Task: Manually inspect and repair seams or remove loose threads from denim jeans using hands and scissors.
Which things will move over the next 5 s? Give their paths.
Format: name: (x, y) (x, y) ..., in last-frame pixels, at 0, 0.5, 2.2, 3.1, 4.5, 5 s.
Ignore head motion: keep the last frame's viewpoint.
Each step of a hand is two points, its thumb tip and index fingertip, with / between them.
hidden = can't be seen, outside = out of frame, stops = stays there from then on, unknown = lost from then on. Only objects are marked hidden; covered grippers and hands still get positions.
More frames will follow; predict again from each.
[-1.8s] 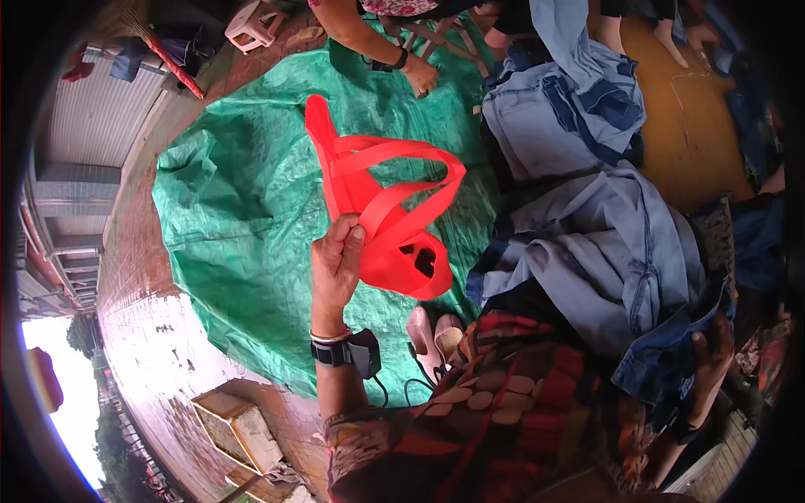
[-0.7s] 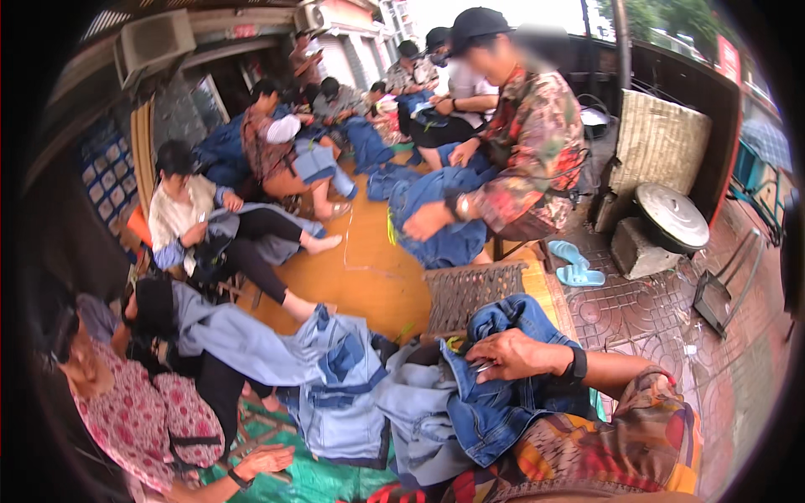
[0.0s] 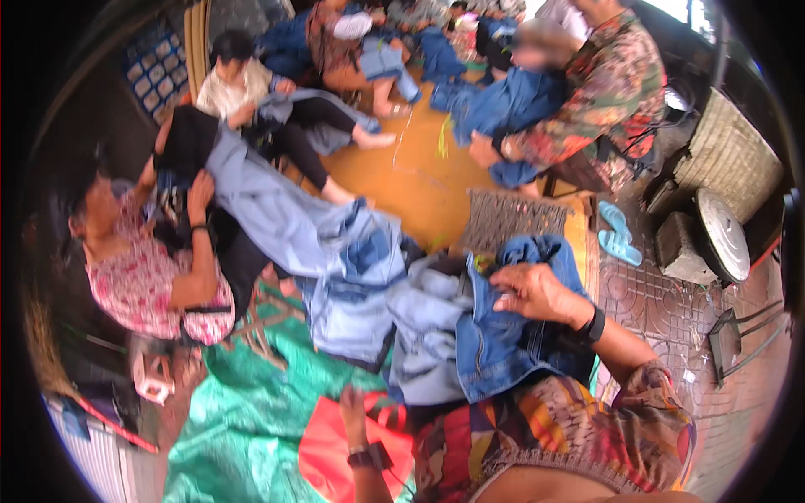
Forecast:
blue denim jeans: (493, 329) (499, 334) (524, 308) (506, 314) (514, 306) (537, 325)
small thread snips: (507, 289) (515, 288) (527, 367) (582, 282) (583, 236) (580, 248)
left hand: (357, 388)/(354, 384) (464, 341)/(453, 322) (496, 336)/(483, 304) (381, 284)/(380, 310) (462, 260)/(454, 226) (555, 272)/(552, 265)
right hand: (499, 309)/(498, 284) (504, 295)/(506, 286) (530, 362)/(524, 356) (559, 291)/(569, 276) (566, 241)/(565, 250) (563, 251)/(568, 257)

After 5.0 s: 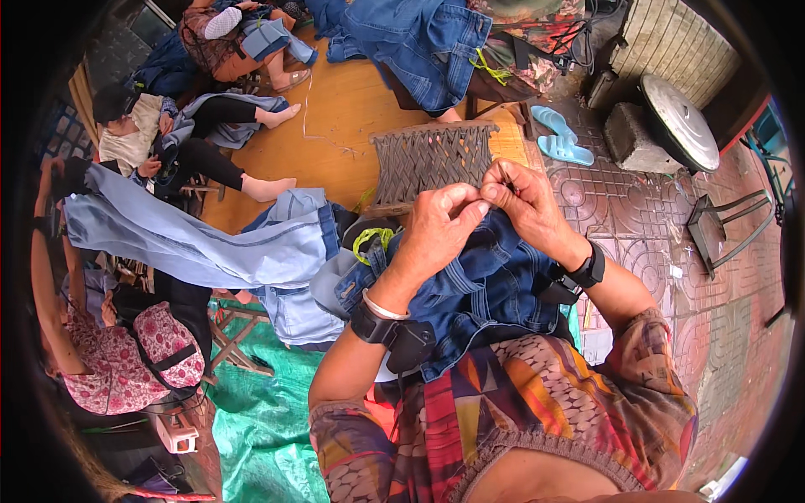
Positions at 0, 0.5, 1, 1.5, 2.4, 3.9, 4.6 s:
blue denim jeans: (475, 287) (477, 283) (479, 286) (438, 261) (453, 280) (443, 295) (445, 279)
small thread snips: (507, 180) (502, 210) (501, 221) (567, 147) (502, 198) (439, 222) (514, 180)
left hand: (485, 214)/(480, 205) (467, 203)/(468, 209) (471, 206)/(472, 215) (571, 292)/(563, 287) (404, 233)/(393, 210) (417, 230)/(413, 221) (387, 197)/(393, 198)
right hand: (486, 189)/(495, 193) (503, 225)/(505, 211) (499, 233)/(501, 225) (547, 160)/(547, 156) (488, 207)/(487, 192) (457, 228)/(449, 211) (492, 198)/(494, 173)

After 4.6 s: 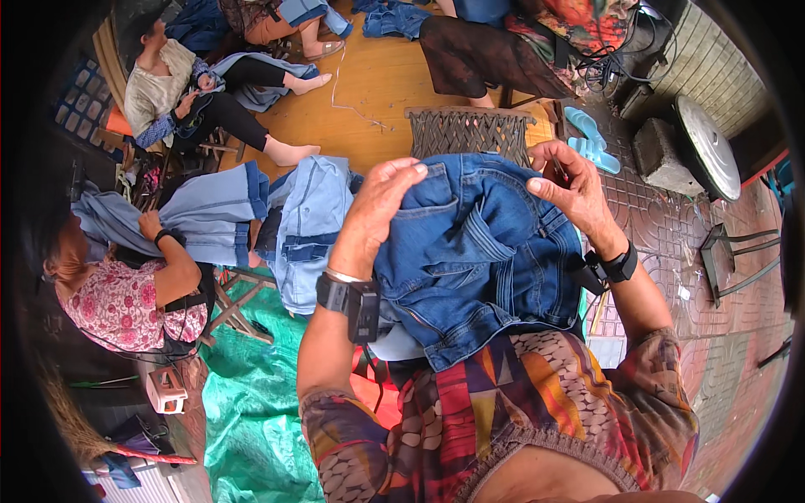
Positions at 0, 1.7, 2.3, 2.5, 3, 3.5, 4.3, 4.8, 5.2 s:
blue denim jeans: (475, 258) (436, 264) (439, 273) (443, 262) (440, 239) (470, 250) (465, 233) (429, 184) (472, 215)
small thread snips: (553, 170) (459, 328) (549, 208) (546, 228) (562, 153) (551, 139) (543, 134) (558, 180) (587, 203)
left hand: (424, 167)/(429, 170) (349, 192)/(352, 184) (337, 209)/(339, 201) (331, 191)/(332, 180) (291, 146)/(289, 128) (370, 214)/(355, 205) (395, 204)/(393, 183) (315, 105)/(310, 84) (488, 296)/(487, 269)
right hand: (530, 184)/(534, 160) (468, 321)/(453, 311) (523, 219)/(531, 193) (527, 235)/(530, 214) (540, 173)/(533, 162) (531, 152)/(526, 153) (524, 148)/(519, 144) (531, 200)/(543, 209) (562, 209)/(561, 212)

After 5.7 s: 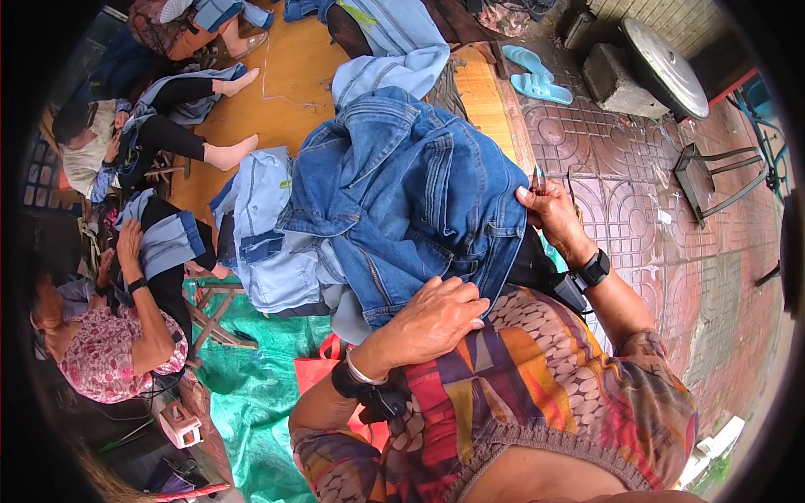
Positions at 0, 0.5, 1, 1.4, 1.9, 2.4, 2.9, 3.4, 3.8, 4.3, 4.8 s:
blue denim jeans: (409, 201) (404, 209) (388, 206) (382, 209) (381, 201) (377, 201) (378, 203) (386, 202) (386, 198) (384, 201) (385, 205)
small thread snips: (538, 181) (550, 192) (518, 196) (489, 201) (451, 207) (488, 180) (460, 213) (552, 146) (463, 224) (455, 226) (554, 122)
left hand: (478, 325)/(484, 305) (455, 338)/(469, 311) (467, 338)/(474, 319) (449, 267)/(445, 236) (447, 228)/(424, 198) (449, 244)/(427, 211) (451, 253)/(431, 228) (452, 251)/(432, 228) (449, 257)/(435, 231) (450, 262)/(438, 235) (446, 272)/(436, 229)
right hand: (517, 190)/(519, 196) (527, 190)/(529, 187) (443, 268)/(444, 262) (541, 165)/(530, 144) (463, 200)/(451, 195) (467, 204)/(462, 184) (444, 230)/(435, 218) (533, 151)/(549, 141) (471, 233)/(463, 210) (465, 236)/(461, 217) (570, 108)/(532, 123)

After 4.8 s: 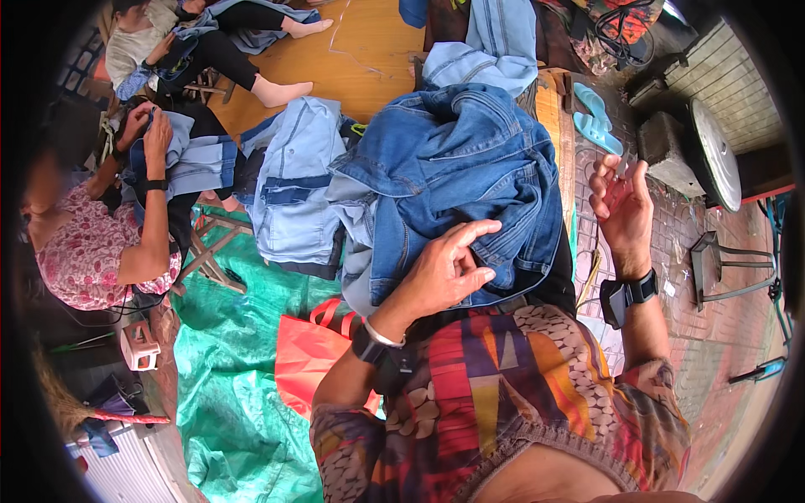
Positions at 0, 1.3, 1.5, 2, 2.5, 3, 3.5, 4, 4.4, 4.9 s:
blue denim jeans: (450, 189) (450, 198) (447, 196) (450, 188) (450, 194) (441, 229) (440, 236) (442, 228) (444, 234) (444, 237)
small thread snips: (623, 169) (414, 90) (415, 74) (456, 46) (461, 60) (423, 142) (456, 131) (447, 141) (416, 154) (412, 158)
left hand: (488, 272)/(492, 228) (364, 158)/(364, 172) (365, 153)/(365, 146) (363, 188)/(345, 138) (361, 197)/(342, 146) (368, 171)/(358, 147) (383, 174)/(389, 151) (374, 165)/(385, 137) (376, 173)/(389, 142) (376, 177)/(385, 145)
right hand: (640, 162)/(604, 162) (421, 94)/(401, 78) (420, 81)/(398, 71) (441, 63)/(437, 58) (442, 74)/(433, 64) (399, 152)/(391, 135) (425, 152)/(430, 150) (436, 176)/(430, 132) (431, 181)/(412, 130) (424, 182)/(410, 139)

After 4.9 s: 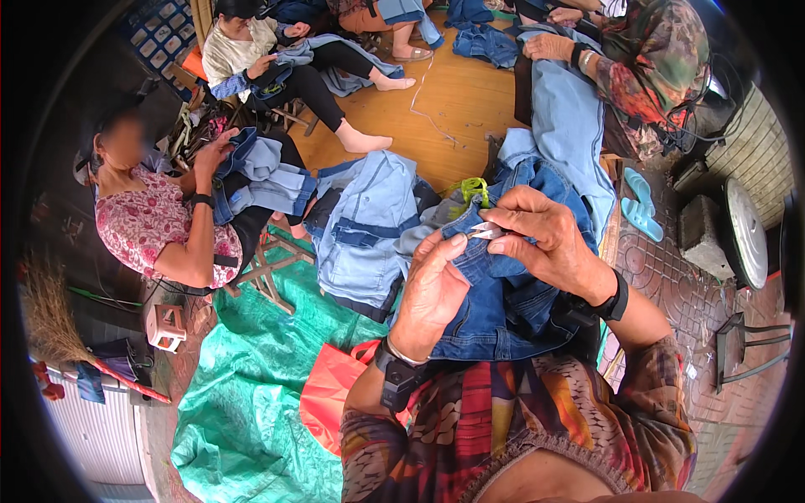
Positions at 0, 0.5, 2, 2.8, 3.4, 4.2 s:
blue denim jeans: (501, 296) (500, 296) (524, 265) (533, 283) (516, 283) (480, 248)
small thread snips: (488, 231) (488, 230) (628, 248) (561, 175) (579, 172) (619, 165)
left hand: (459, 241)/(469, 217) (457, 237)/(471, 216) (543, 344)/(557, 337) (522, 226)/(536, 220) (509, 247)/(525, 224) (386, 179)/(404, 160)
right hand: (494, 251)/(489, 217) (493, 248)/(488, 217) (601, 255)/(605, 231) (554, 180)/(547, 184) (541, 222)/(535, 235) (608, 155)/(607, 142)

